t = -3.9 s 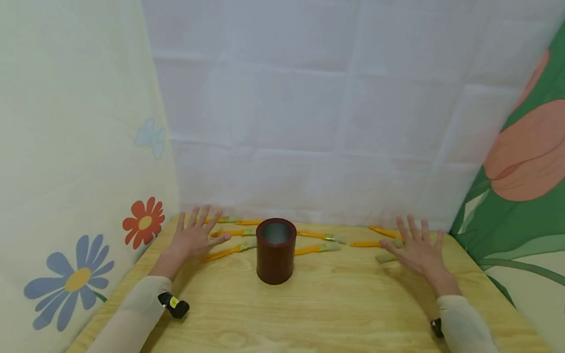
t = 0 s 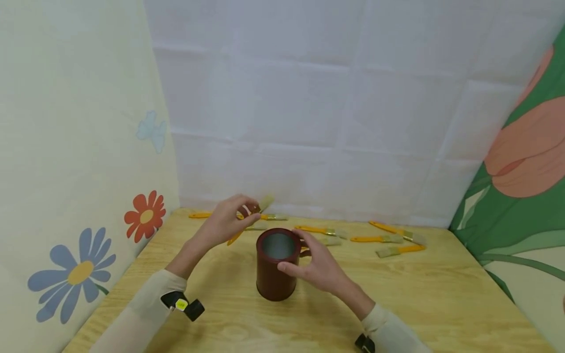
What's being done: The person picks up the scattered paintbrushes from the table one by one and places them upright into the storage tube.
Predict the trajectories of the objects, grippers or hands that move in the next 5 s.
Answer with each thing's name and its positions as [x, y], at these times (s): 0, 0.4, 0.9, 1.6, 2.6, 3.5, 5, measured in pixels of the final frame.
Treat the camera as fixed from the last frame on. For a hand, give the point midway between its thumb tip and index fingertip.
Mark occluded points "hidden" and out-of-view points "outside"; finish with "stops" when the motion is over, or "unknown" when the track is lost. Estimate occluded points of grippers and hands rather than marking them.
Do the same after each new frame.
yellow-handled paintbrush: [250, 221] [250, 207] [263, 210] [271, 233] [292, 250] stops
left hand: [251, 213] [246, 200] [253, 205] [261, 228] [260, 220] [243, 222] [244, 225]

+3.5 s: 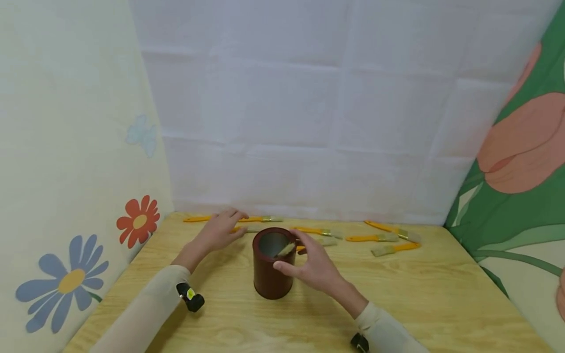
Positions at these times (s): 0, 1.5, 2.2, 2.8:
yellow-handled paintbrush: [238, 229] [241, 226] [252, 214] [261, 196]
left hand: [238, 224] [239, 227] [251, 212] [259, 193]

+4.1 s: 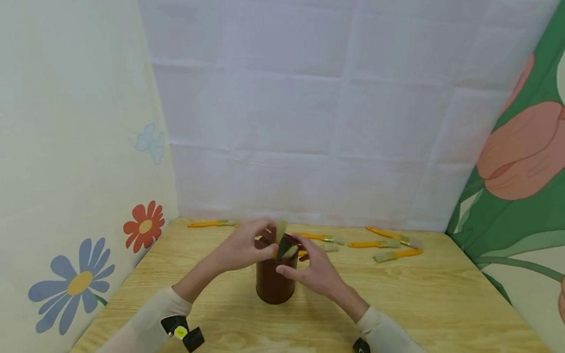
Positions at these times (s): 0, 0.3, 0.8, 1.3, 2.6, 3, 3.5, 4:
yellow-handled paintbrush: [278, 242] [286, 246] [286, 251] stops
left hand: [271, 242] [275, 252] [274, 246] [256, 215] [220, 218] [218, 225] stops

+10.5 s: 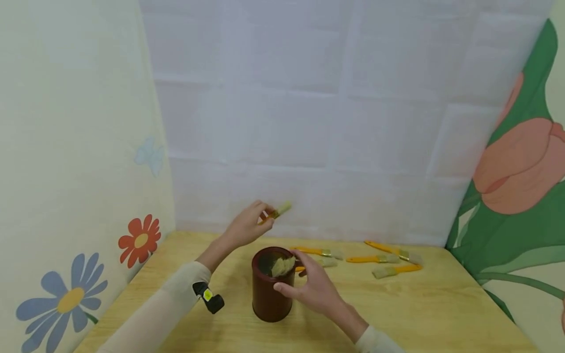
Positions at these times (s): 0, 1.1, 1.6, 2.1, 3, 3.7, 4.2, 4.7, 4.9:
yellow-handled paintbrush: [273, 216] [274, 250] [276, 263] stops
left hand: [265, 218] [266, 249] [266, 261] [263, 255] stops
right hand: [273, 264] [273, 262] [274, 262] [275, 262] [278, 264] [343, 247] [387, 245] [397, 256] [399, 255]

